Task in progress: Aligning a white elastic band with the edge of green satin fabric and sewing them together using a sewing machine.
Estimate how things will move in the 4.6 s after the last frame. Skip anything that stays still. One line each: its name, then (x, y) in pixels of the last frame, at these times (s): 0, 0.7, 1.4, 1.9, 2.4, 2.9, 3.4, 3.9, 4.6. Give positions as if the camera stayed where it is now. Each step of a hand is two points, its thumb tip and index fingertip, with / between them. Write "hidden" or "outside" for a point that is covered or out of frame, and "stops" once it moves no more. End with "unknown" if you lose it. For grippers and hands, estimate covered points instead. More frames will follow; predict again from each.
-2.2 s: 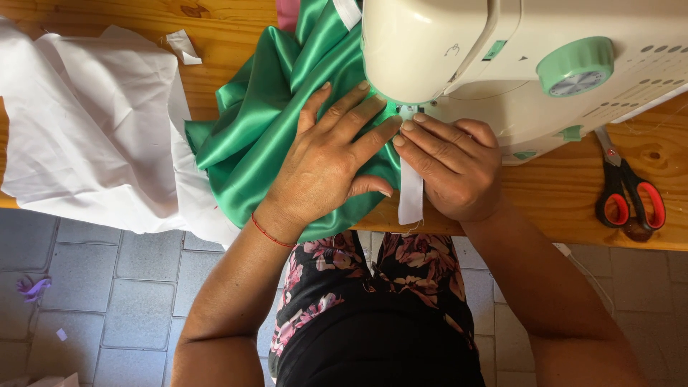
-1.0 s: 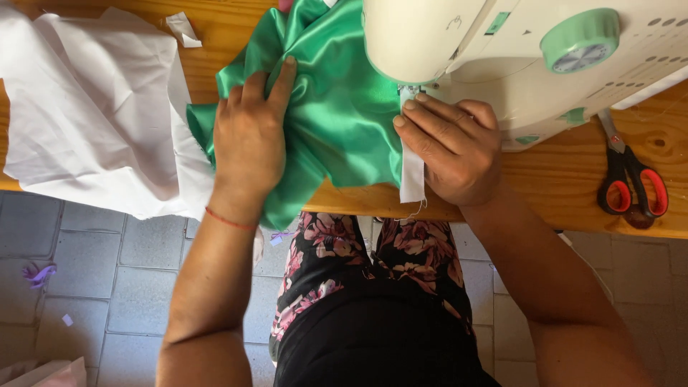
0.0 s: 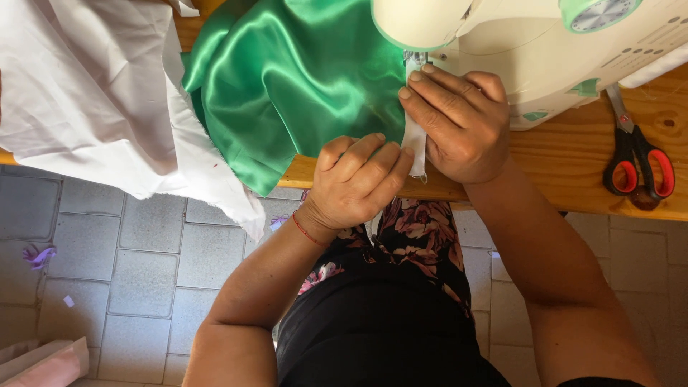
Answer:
green satin fabric: (292, 86) (290, 80) (291, 69) (291, 68) (292, 67) stops
white elastic band: (414, 129) (415, 116) (414, 119) (413, 117) (414, 115) (414, 115) (415, 112) stops
left hand: (396, 161)/(410, 153) (404, 169)/(415, 159) (373, 108)/(395, 87) (373, 108)/(400, 87) (374, 110)/(401, 85) (371, 110)/(396, 80) (375, 116)/(400, 88) (376, 112)/(399, 86) (368, 110)/(399, 80)
right hand: (430, 98)/(401, 95) (407, 117)/(394, 113) (404, 120)/(395, 120) (405, 120)/(394, 118) (407, 118)/(396, 114) (411, 113)/(396, 107) (416, 109)/(397, 104) (416, 106)/(399, 100) (416, 102)/(397, 95)

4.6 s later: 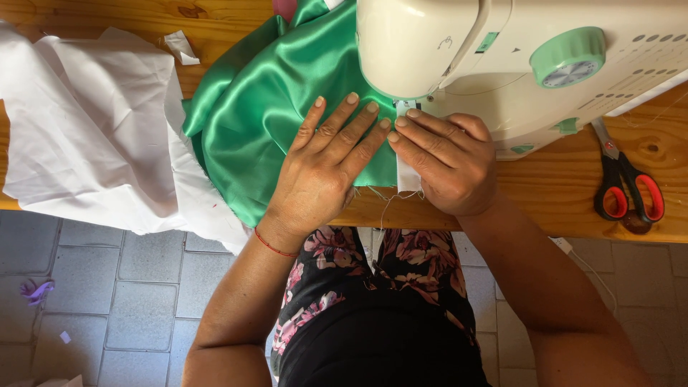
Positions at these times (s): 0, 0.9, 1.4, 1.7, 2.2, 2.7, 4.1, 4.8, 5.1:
left hand: (361, 149)/(389, 122) (367, 153)/(392, 129) (369, 182)/(390, 141) (389, 179)/(397, 174) (408, 172)/(400, 180) (406, 177)/(406, 174) (405, 202)/(397, 123) (405, 194)/(397, 120) (405, 191)/(395, 119)

